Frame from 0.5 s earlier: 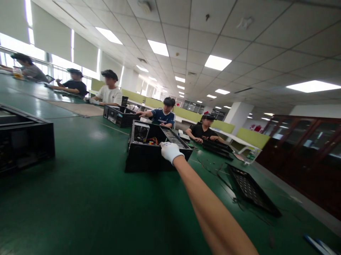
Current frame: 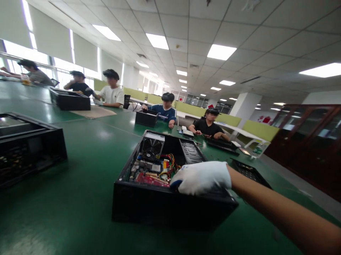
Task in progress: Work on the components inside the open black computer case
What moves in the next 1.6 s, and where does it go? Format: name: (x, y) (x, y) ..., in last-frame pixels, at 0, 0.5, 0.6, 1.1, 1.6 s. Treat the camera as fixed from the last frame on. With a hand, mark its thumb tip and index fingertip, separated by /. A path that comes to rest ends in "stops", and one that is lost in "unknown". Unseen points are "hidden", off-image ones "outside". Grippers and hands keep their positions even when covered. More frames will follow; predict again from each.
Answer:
open black computer case: (169, 183) (177, 186) (174, 181) stops
right hand: (178, 188)/(173, 193) (173, 176)/(173, 175) (173, 175)/(170, 173) (157, 167)/(157, 162) (155, 164)/(154, 160)

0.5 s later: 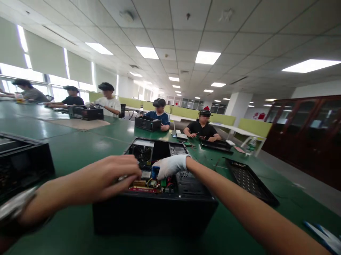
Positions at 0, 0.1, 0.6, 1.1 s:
left hand: (138, 172)/(141, 170) (142, 166)/(146, 163) (135, 179)/(146, 164) (134, 175)/(145, 160)
right hand: (158, 180)/(158, 180) (158, 180)/(156, 178) (147, 173)/(147, 168) (144, 171)/(143, 166)

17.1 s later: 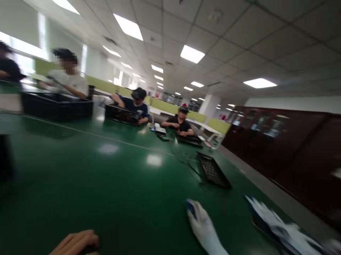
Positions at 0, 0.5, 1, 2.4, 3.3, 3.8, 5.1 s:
open black computer case: (124, 115) (124, 115) (124, 115) (124, 115) (133, 177) (96, 206) outside

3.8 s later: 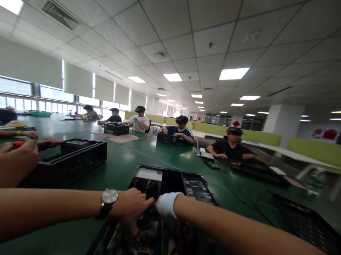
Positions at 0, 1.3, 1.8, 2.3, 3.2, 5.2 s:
open black computer case: (160, 212) (105, 167) stops
open black computer case: (169, 139) (169, 139) (169, 139) (169, 139) (150, 218) (151, 203)

